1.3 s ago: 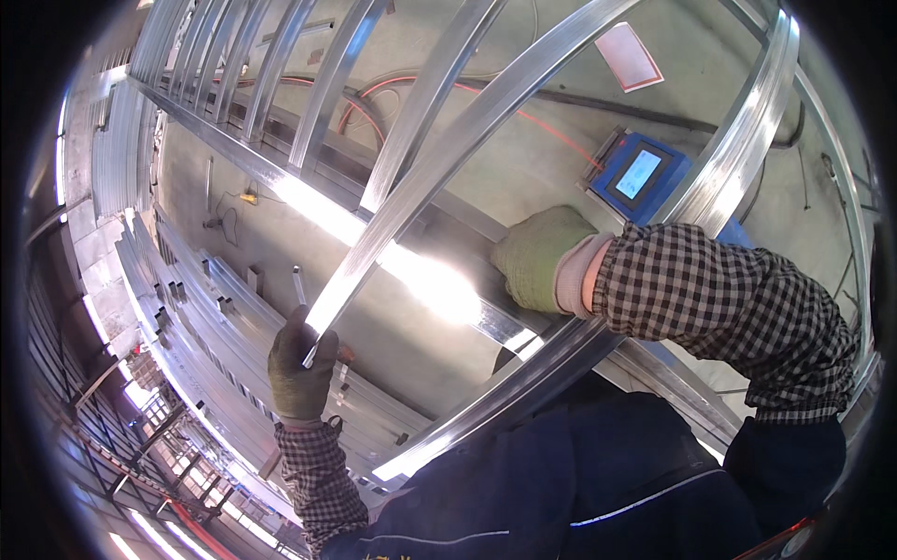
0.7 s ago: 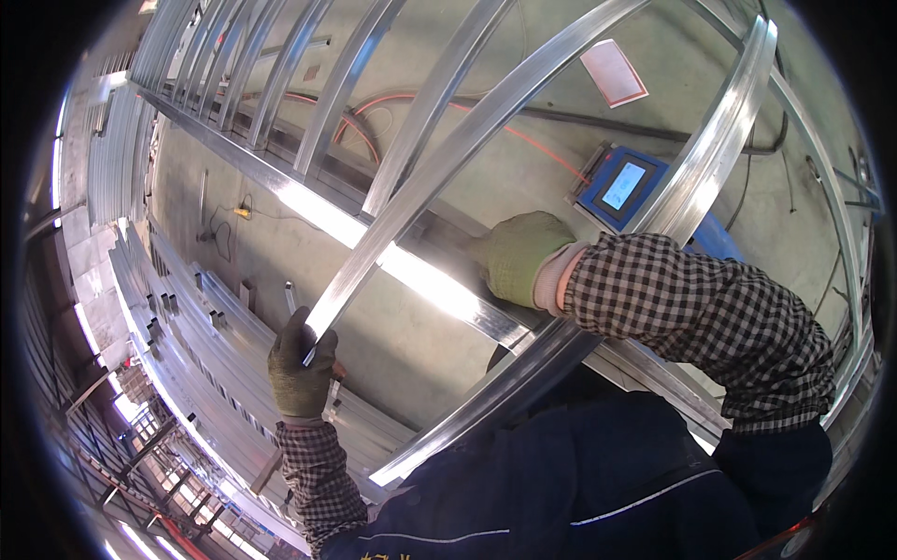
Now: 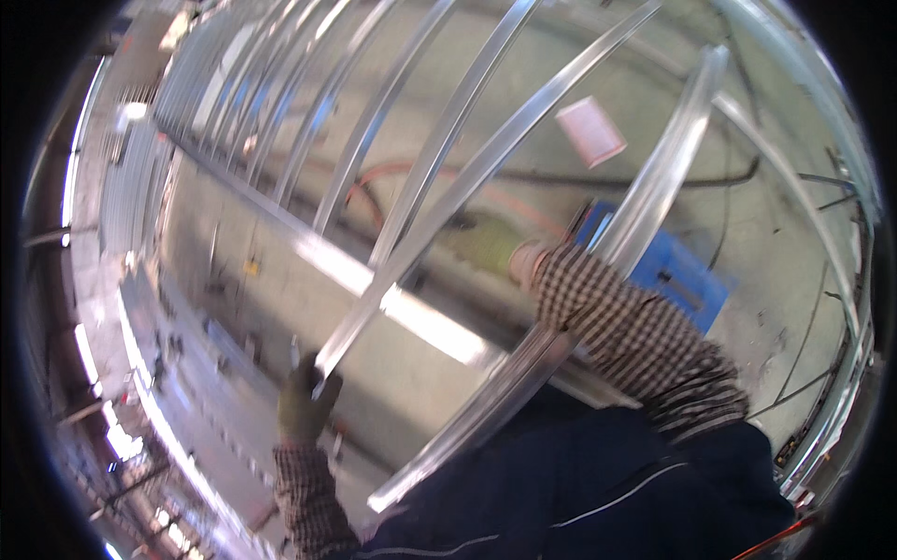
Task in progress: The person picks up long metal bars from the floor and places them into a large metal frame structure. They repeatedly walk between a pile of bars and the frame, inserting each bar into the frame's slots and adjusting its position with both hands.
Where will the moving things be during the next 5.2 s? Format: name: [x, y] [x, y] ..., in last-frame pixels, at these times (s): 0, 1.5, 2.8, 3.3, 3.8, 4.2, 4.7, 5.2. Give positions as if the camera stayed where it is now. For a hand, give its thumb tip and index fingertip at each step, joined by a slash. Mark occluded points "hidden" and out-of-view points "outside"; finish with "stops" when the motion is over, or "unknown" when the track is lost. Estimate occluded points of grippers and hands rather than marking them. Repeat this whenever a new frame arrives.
square metal bar: [488, 160] [565, 56] [530, 138] [535, 141] [550, 146] [546, 140] [548, 129] [517, 170]
square metal bar: [638, 203] [638, 203] [638, 203] [638, 203] [638, 203] [638, 203] [638, 203] [595, 236]
left hand: [336, 379]/[319, 356] [472, 262]/[450, 216] [413, 283]/[415, 257] [431, 336]/[420, 288] [432, 343]/[427, 296] [436, 342]/[434, 305] [429, 342]/[416, 302] [457, 441]/[439, 405]
right hand: [442, 245]/[439, 234] [538, 71]/[544, 75] [545, 71]/[543, 84] [552, 68]/[550, 82] [562, 70]/[558, 84] [562, 71]/[557, 84] [569, 64]/[575, 75] [634, 201]/[657, 203]

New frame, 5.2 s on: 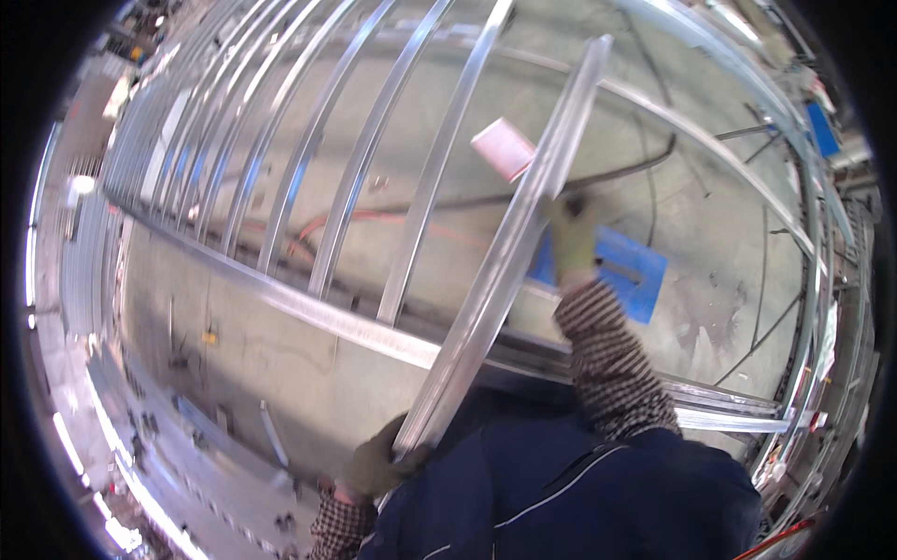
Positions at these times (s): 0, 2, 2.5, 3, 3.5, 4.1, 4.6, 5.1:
square metal bar: [513, 231] [543, 105] [520, 152] [525, 161] [573, 99] stops
square metal bar: [530, 238] [530, 238] [530, 238] [530, 238] [530, 238] [549, 244] [584, 194] [603, 120]
left hand: [429, 449]/[406, 421] [494, 320]/[461, 278] [433, 344]/[434, 307] [432, 369]/[452, 345] [462, 421]/[435, 370] [459, 457]/[466, 447] [496, 452]/[472, 405] [565, 341]/[537, 290]
right hand: [541, 190]/[566, 189] [533, 89]/[535, 89] [526, 86]/[516, 98] [534, 81]/[523, 95] [581, 71]/[594, 70] [575, 231]/[553, 230] [561, 223]/[553, 224] [590, 121]/[582, 119]

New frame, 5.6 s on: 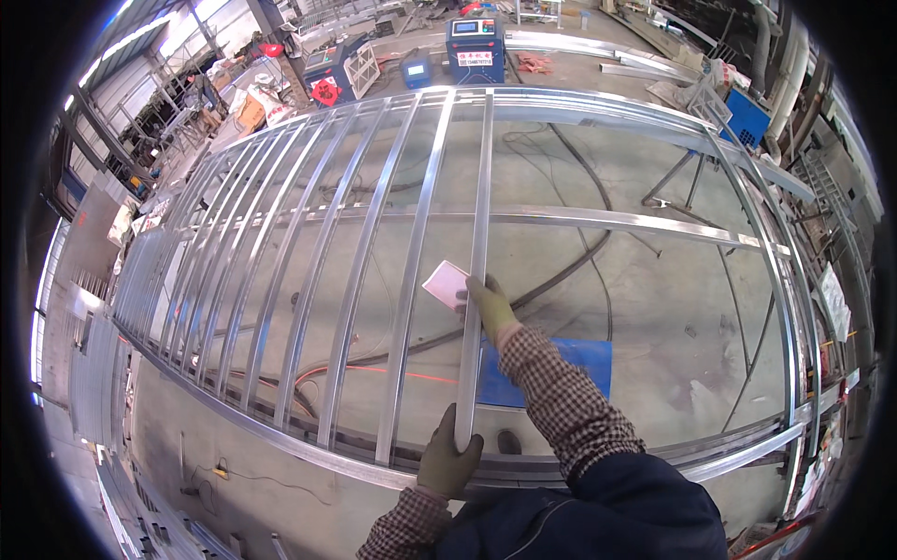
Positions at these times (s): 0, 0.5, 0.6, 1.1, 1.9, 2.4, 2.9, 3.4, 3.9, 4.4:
square metal bar: [479, 245] [476, 301] [475, 312] [470, 319] [471, 265] stops
left hand: [479, 438]/[453, 402] [438, 484]/[420, 453] [441, 498]/[427, 464] [450, 503]/[445, 473] [447, 490]/[437, 458] [444, 481]/[432, 453] [433, 477]/[421, 460] [445, 553]/[428, 542] outside outside
right hand: [467, 278]/[469, 276] [467, 428]/[473, 418] [465, 432]/[469, 422] [456, 434]/[460, 429] [482, 418]/[488, 404] [549, 470]/[551, 454] [548, 486]/[542, 468] [542, 498]/[533, 485] [545, 474]/[545, 457] [512, 534]/[506, 522]

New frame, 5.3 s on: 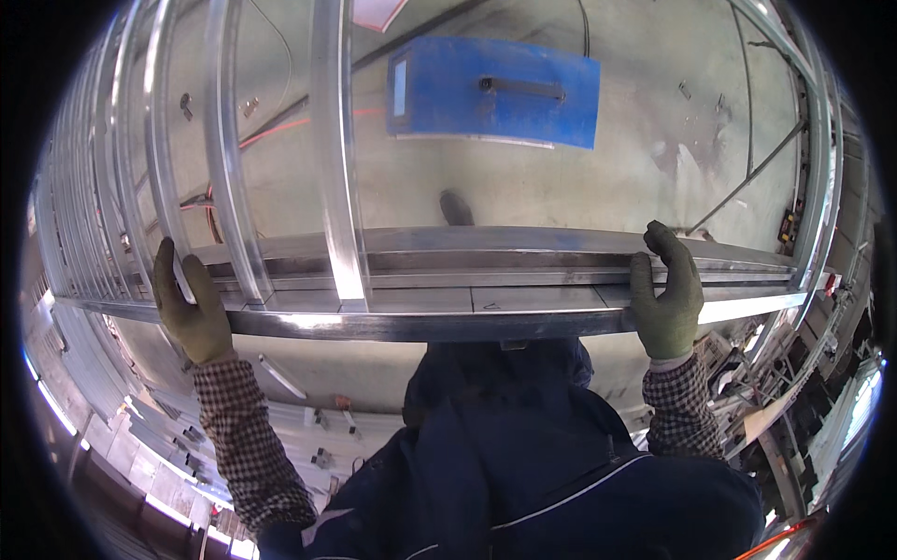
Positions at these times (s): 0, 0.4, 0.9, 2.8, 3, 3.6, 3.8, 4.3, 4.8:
left hand: [189, 259]/[167, 243] [191, 259]/[170, 246] [191, 265]/[174, 250] [359, 394]/[366, 389] [316, 404]/[324, 398] [241, 392]/[248, 389] [207, 385]/[213, 382] [179, 365]/[184, 364] [150, 363]/[155, 362]
right hand: [645, 255]/[656, 228] [643, 263]/[653, 236] [642, 260]/[652, 235] [357, 222]/[365, 213] [229, 259]/[235, 250] [220, 268]/[232, 269] [226, 259]/[235, 264] [130, 296]/[136, 292] [138, 290]/[143, 286]

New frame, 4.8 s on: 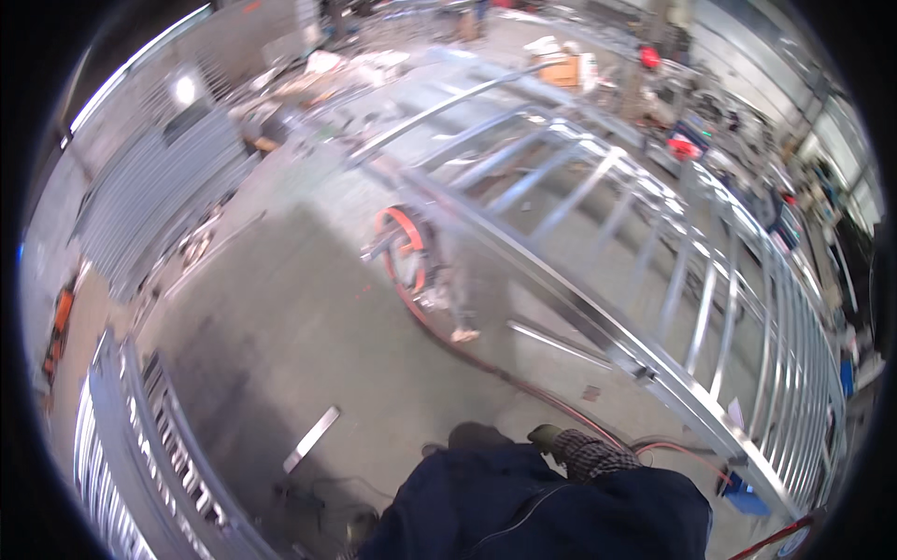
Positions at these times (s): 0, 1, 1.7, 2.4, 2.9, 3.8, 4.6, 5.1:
bundle of metal bars: hidden [322, 110] [322, 110] [322, 110] [322, 110] [322, 110] [315, 116] [309, 92]
left hand: [371, 506]/[375, 511] [274, 404]/[281, 411] [225, 249]/[228, 259] [231, 173]/[232, 179] [241, 145]/[242, 151] [278, 126]/[280, 131] [283, 139]/[286, 142] [280, 105]/[283, 108]
right hand: [526, 443]/[529, 446] [327, 262]/[332, 268] [326, 223]/[332, 222] [315, 150]/[315, 156] [309, 127]/[309, 132] [279, 111]/[280, 114] [277, 108]/[277, 111] [298, 101]/[298, 106]

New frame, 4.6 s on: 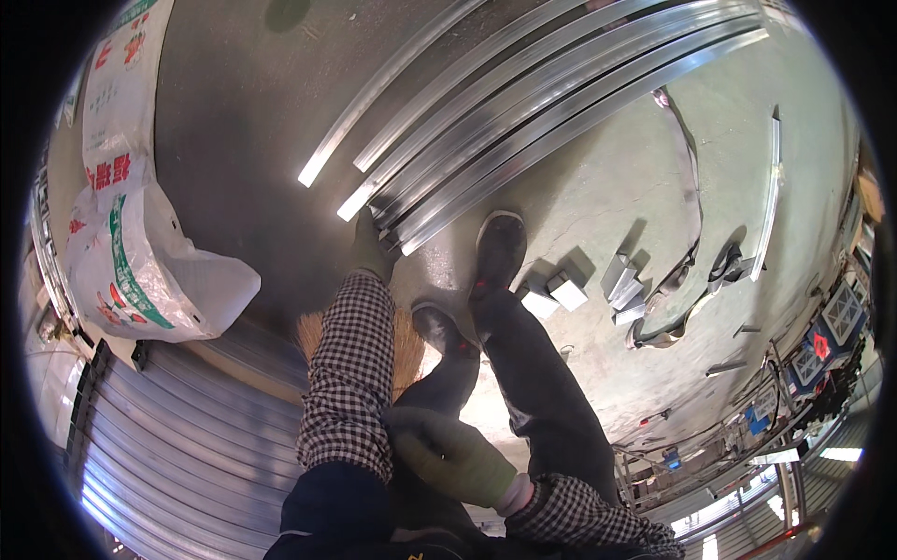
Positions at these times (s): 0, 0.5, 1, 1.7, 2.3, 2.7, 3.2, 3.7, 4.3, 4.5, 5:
bundle of metal bars: [554, 112] [698, 181] hidden hidden hidden hidden hidden [756, 520] outside outside outside
left hand: [363, 210]/[381, 214] [371, 391]/[398, 351] unknown
right hand: [400, 444]/[390, 416] [573, 360]/[542, 315] [847, 393]/[872, 343] unknown

